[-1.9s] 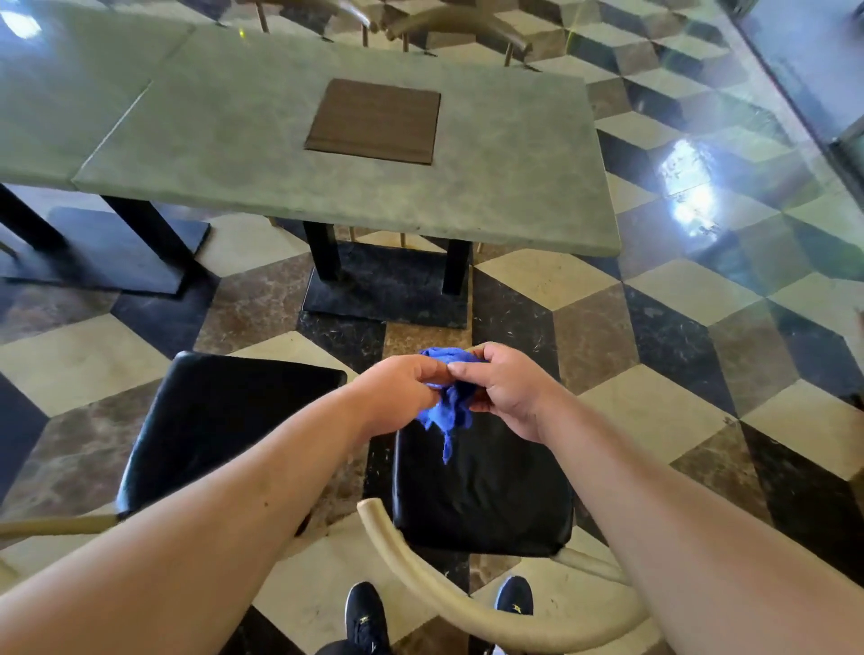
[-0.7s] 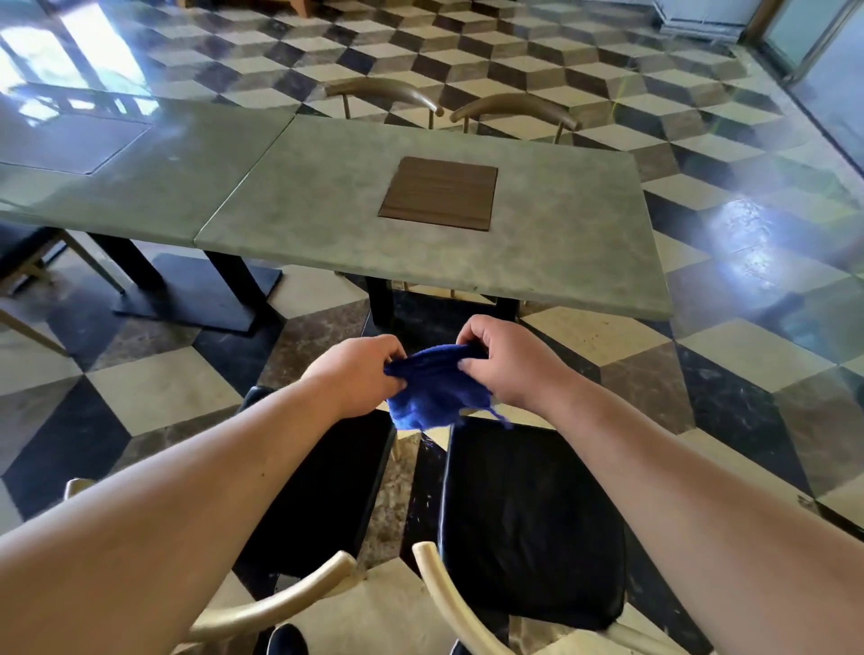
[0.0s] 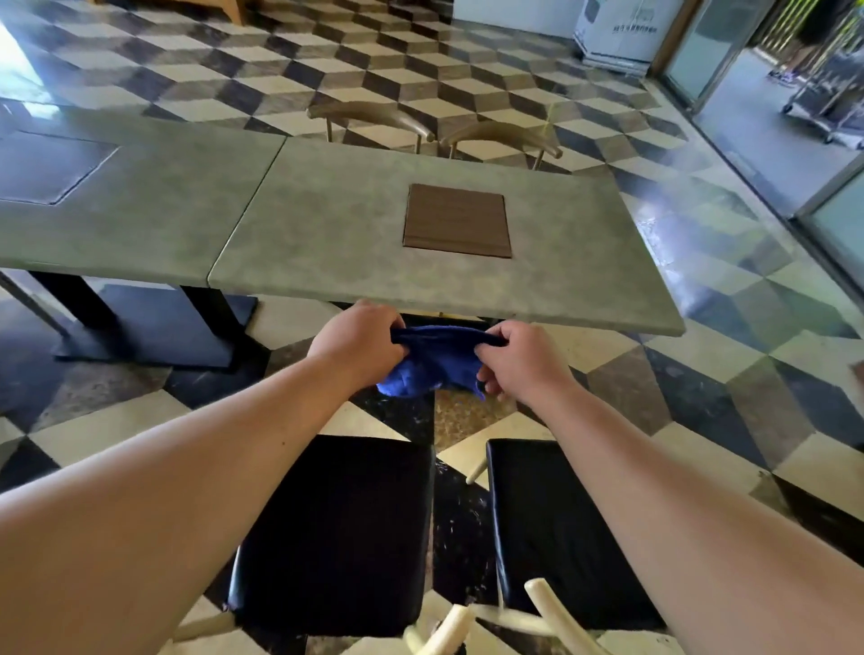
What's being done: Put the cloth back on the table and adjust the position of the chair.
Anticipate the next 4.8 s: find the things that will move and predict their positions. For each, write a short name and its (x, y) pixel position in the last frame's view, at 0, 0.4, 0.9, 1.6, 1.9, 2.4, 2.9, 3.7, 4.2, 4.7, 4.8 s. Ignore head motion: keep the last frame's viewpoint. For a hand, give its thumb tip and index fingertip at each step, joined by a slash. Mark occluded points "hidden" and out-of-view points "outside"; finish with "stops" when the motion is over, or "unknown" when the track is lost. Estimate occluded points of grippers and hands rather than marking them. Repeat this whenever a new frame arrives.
blue cloth: (436, 359) (449, 327) (455, 290) stops
wooden chair with black seat: (340, 535) (340, 535) (340, 535) (340, 535) (340, 535) (340, 535) (340, 535) (345, 487) (358, 424) (365, 397) (365, 393)
left hand: (398, 345)/(403, 337) (423, 304)/(426, 299) (443, 277)/(445, 273) (442, 325)/(439, 296) (376, 375)/(369, 330) (235, 560)/(242, 482) outside/(241, 630) (238, 614)/(254, 603) (272, 493)/(286, 488) (292, 448)/(306, 442) (292, 441)/(305, 436)
right hand: (482, 344)/(478, 344) (491, 306)/(488, 304) (489, 279)/(489, 277) (448, 317)/(452, 291) (394, 367)/(406, 328) (295, 547)/(325, 478) outside/(309, 645) (366, 608)/(362, 600) (375, 497)/(373, 486) (387, 450)/(382, 440) (387, 444)/(381, 436)

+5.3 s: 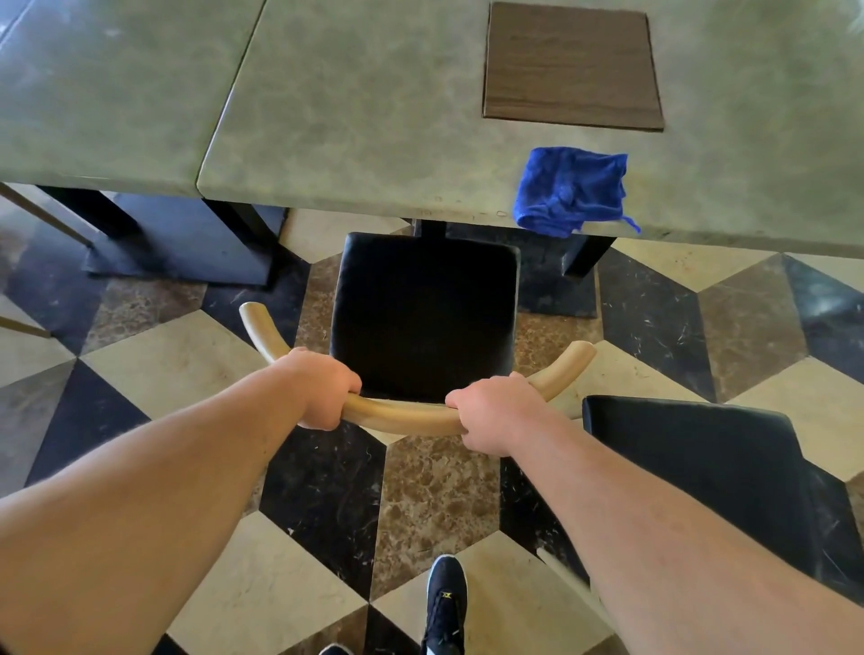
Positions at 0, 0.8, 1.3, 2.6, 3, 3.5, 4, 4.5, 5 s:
wooden chair with black seat: (705, 475) (705, 475) (705, 475) (716, 482) (695, 416) (679, 358) (676, 339) (676, 336) (662, 338)
left hand: (330, 413)/(351, 407) (525, 542)/(514, 420) outside/(794, 570) outside (740, 566)/(749, 560) (713, 475)/(718, 465) (729, 447)/(729, 435) (653, 397)/(654, 342) (537, 398)/(533, 377)
right hand: (463, 429)/(456, 418) (575, 566)/(589, 443) outside outside outside (863, 484)/(856, 474) (855, 451)/(848, 440) (709, 444)/(706, 409) (653, 409)/(665, 382)

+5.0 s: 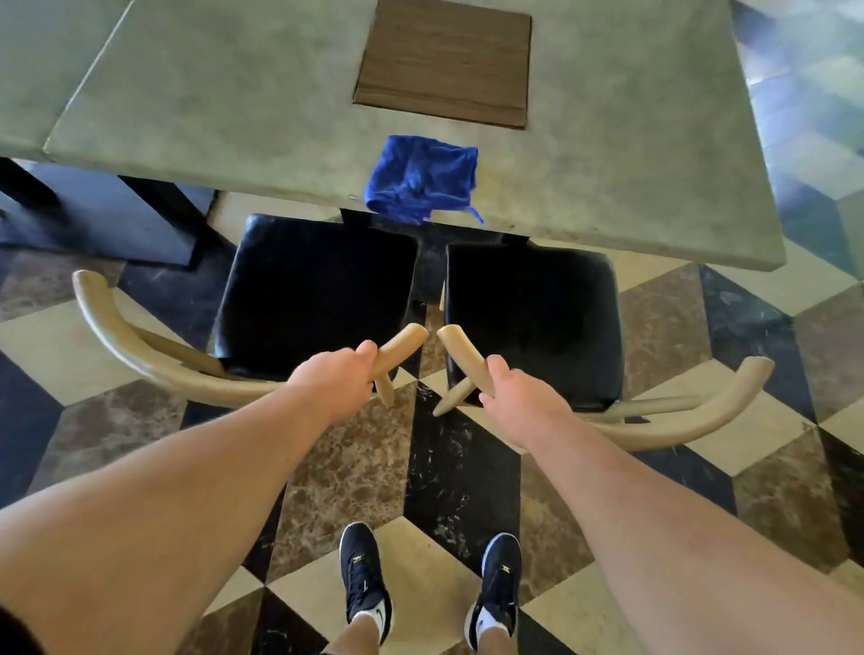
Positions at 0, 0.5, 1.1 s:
right hand: (483, 392)/(495, 367) (473, 394)/(487, 371) (464, 401)/(484, 369)

